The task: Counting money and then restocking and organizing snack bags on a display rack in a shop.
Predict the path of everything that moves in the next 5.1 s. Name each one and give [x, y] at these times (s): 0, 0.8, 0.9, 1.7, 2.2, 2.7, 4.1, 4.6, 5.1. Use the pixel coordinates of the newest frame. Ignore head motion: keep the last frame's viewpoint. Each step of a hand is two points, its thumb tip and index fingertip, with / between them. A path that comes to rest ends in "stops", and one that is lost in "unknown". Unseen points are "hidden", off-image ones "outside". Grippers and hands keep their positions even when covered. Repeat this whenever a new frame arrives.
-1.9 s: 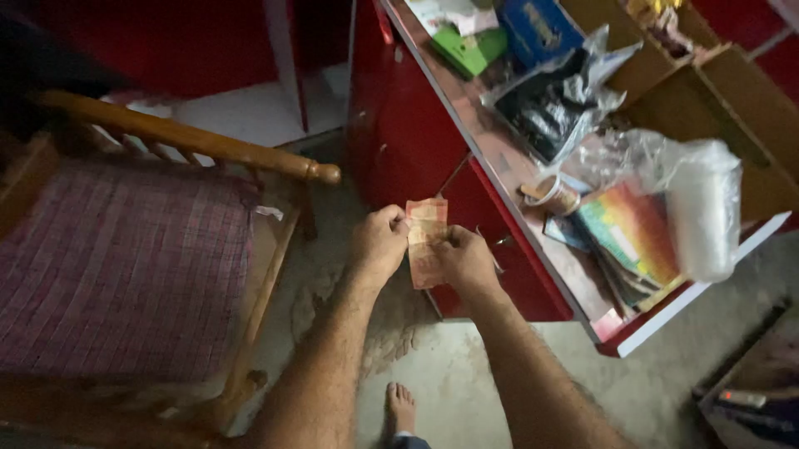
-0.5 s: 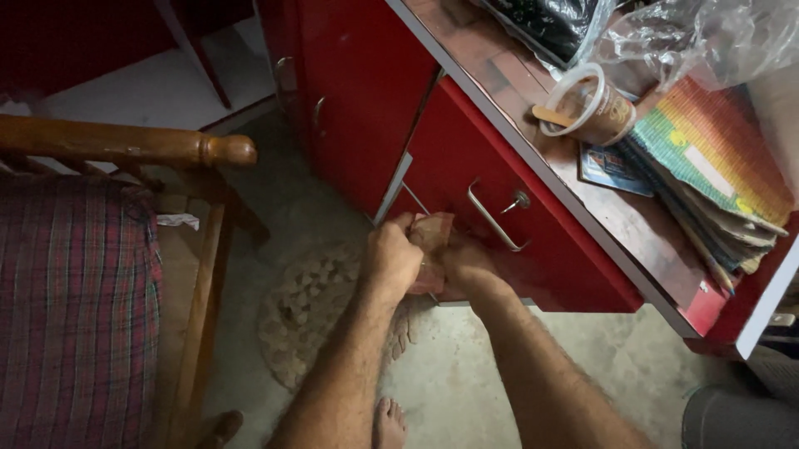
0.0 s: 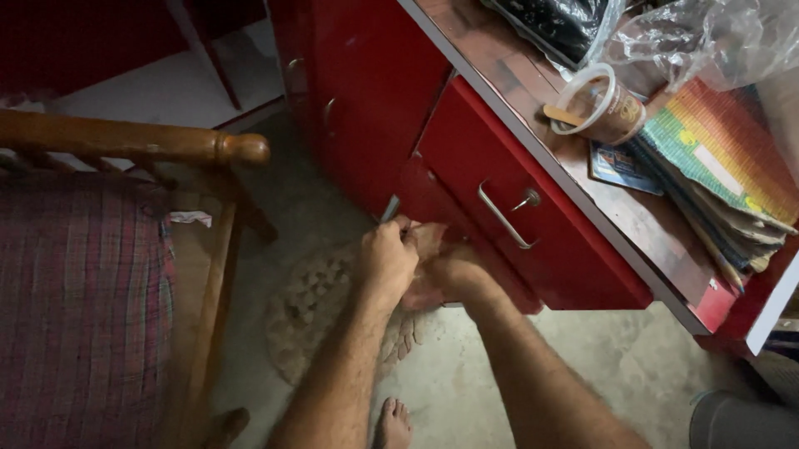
red cash drawer: [452, 242] [406, 296] [406, 296] [406, 296] [406, 296] [406, 296] [406, 296] [406, 296] hidden
left hand: [414, 233]/[409, 228] [411, 235]/[397, 222] [408, 233]/[392, 219] [405, 220]/[402, 218] [400, 215]/[398, 210] [393, 202]/[391, 198] [215, 172]/[204, 164] outside outside
right hand: [455, 251]/[418, 272] [436, 260]/[443, 248] [435, 256]/[454, 243] [421, 237]/[431, 221] [413, 232]/[425, 215] [405, 230]/[416, 214] [229, 201]/[232, 159] [2, 336]/outside outside

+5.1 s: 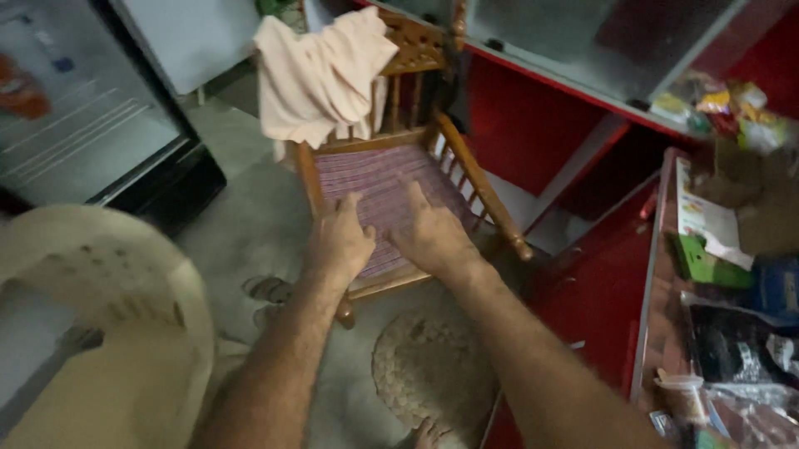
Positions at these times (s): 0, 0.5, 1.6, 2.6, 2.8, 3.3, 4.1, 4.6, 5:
left hand: [371, 228]/[356, 193] [232, 248]/[206, 223] outside outside outside outside outside unknown
right hand: [388, 237]/[404, 178] [244, 258]/[237, 193] outside outside outside outside outside unknown

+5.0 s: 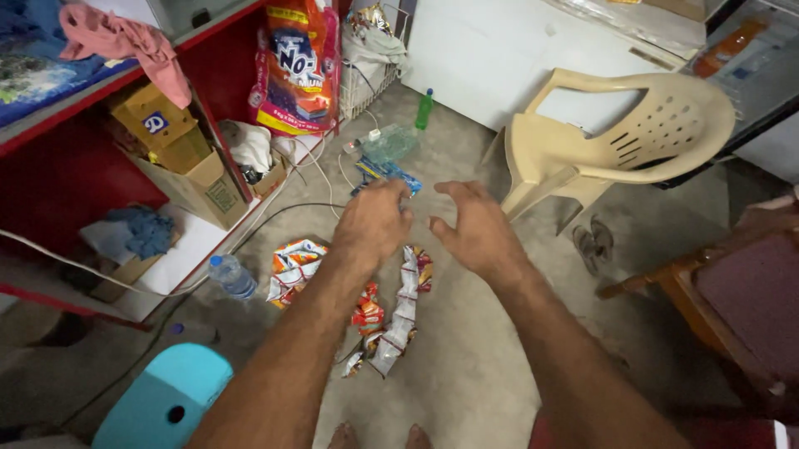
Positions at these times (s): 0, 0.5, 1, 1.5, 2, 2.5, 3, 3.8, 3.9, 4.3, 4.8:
left hand: [408, 211]/[405, 192] [402, 213]/[401, 197] [411, 213]/[407, 211] [423, 224]/[415, 225] [420, 250]/[415, 246] [407, 263]/[403, 261] [398, 267]/[395, 266] [361, 289]/[345, 284] [360, 290]/[346, 287] [363, 284]/[363, 285] [361, 280]/[368, 284]
right hand: [435, 222]/[440, 186] [431, 226]/[438, 202] [445, 233]/[450, 213] [455, 244]/[457, 225] [452, 265]/[457, 239] [423, 276]/[421, 255] [408, 269]/[409, 247] [371, 282]/[367, 265] [370, 286]/[367, 269] [368, 287]/[365, 274] [374, 277]/[370, 263]

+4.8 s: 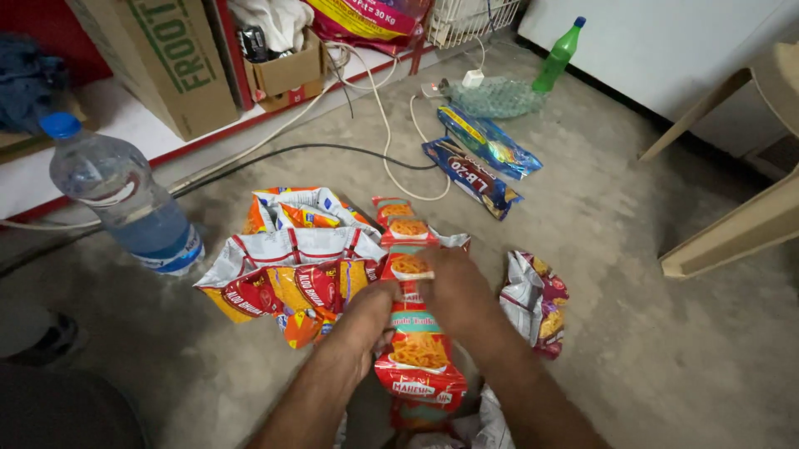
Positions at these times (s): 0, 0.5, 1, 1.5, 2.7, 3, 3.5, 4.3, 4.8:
strip of red Mahesh snack packets: [416, 327] [439, 401] [461, 382] [469, 396] [479, 350] [481, 342] [552, 333] hidden hidden
left hand: [394, 284]/[405, 298] [399, 267]/[404, 267] [442, 288]/[446, 266] [413, 249]/[434, 261] [423, 229]/[447, 244] [437, 240]/[430, 225] [446, 234]/[452, 234] [444, 217]/[456, 233] [459, 223]/[462, 237]
right hand: [423, 285]/[420, 255] [421, 292]/[414, 275] [442, 248]/[448, 238] [455, 263]/[453, 252] [451, 246]/[440, 242] [451, 236]/[442, 250] [451, 239]/[452, 227] [462, 245]/[446, 253] [477, 242]/[465, 243]

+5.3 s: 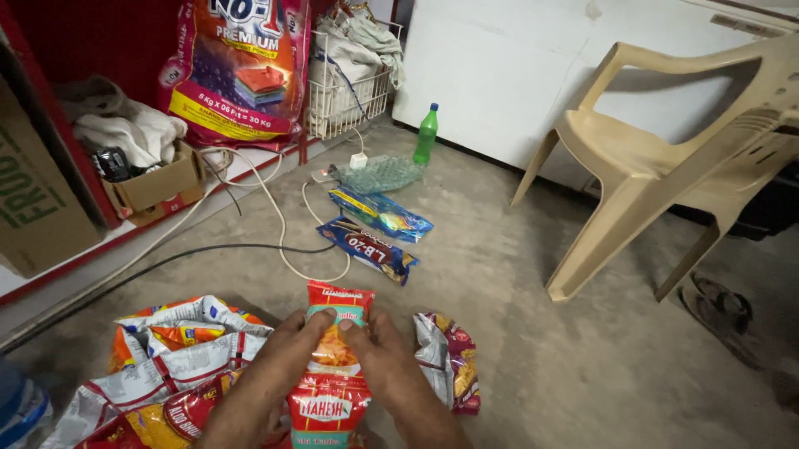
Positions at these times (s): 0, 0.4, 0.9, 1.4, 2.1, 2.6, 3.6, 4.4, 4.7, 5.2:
strip of red Mahesh snack packets: [330, 387] [330, 385] [331, 391] [327, 390] [323, 389] [321, 390] [319, 406] [315, 409] [315, 405] [336, 389]
left hand: [328, 311]/[334, 322] [333, 308]/[316, 313] [338, 309]/[305, 297] [333, 312]/[303, 299] [330, 311]/[299, 297] [330, 307]/[299, 290] [315, 297]/[326, 305] [323, 304]/[326, 303] [314, 296]/[320, 300] [328, 311]/[337, 330]
right hand: [345, 323]/[349, 317] [343, 323]/[348, 320] [345, 324]/[359, 314] [341, 328]/[359, 314] [336, 327]/[358, 314] [336, 322]/[355, 308] [337, 316]/[333, 316] [307, 340]/[331, 322] [310, 335]/[332, 317] [348, 306]/[352, 295]

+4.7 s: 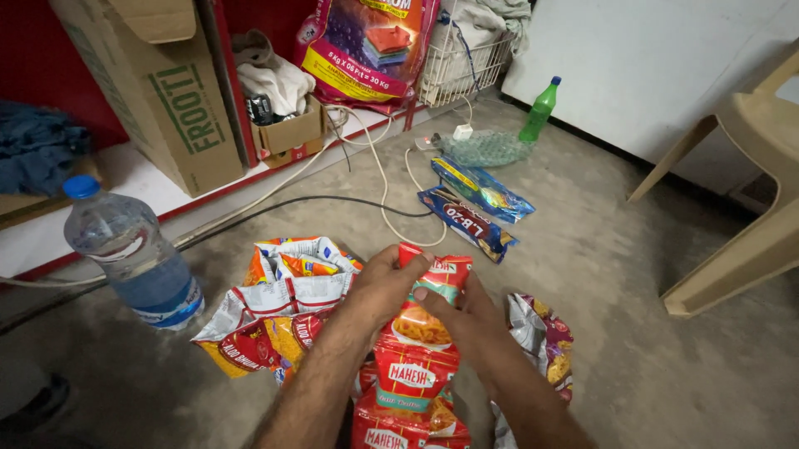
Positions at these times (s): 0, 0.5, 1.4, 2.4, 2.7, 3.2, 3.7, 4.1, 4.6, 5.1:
strip of red Mahesh snack packets: [416, 358] [436, 348] [431, 338] [440, 335] stops
left hand: [429, 255]/[428, 261] [439, 272]/[440, 292] [447, 267]/[442, 279] [464, 311]/[470, 300] [465, 304]/[468, 297] [465, 278]/[468, 290] [455, 248]/[452, 252] [459, 250]/[461, 258] [463, 252]/[461, 263] [466, 237]/[470, 243]
right hand: [422, 291]/[437, 280] [461, 271]/[460, 262] [463, 258]/[466, 247] [498, 248]/[499, 240] [494, 249]/[481, 249] [485, 252]/[485, 246] [475, 251]/[473, 246] [479, 248]/[472, 243] [481, 248]/[477, 243] [482, 251]/[473, 233]

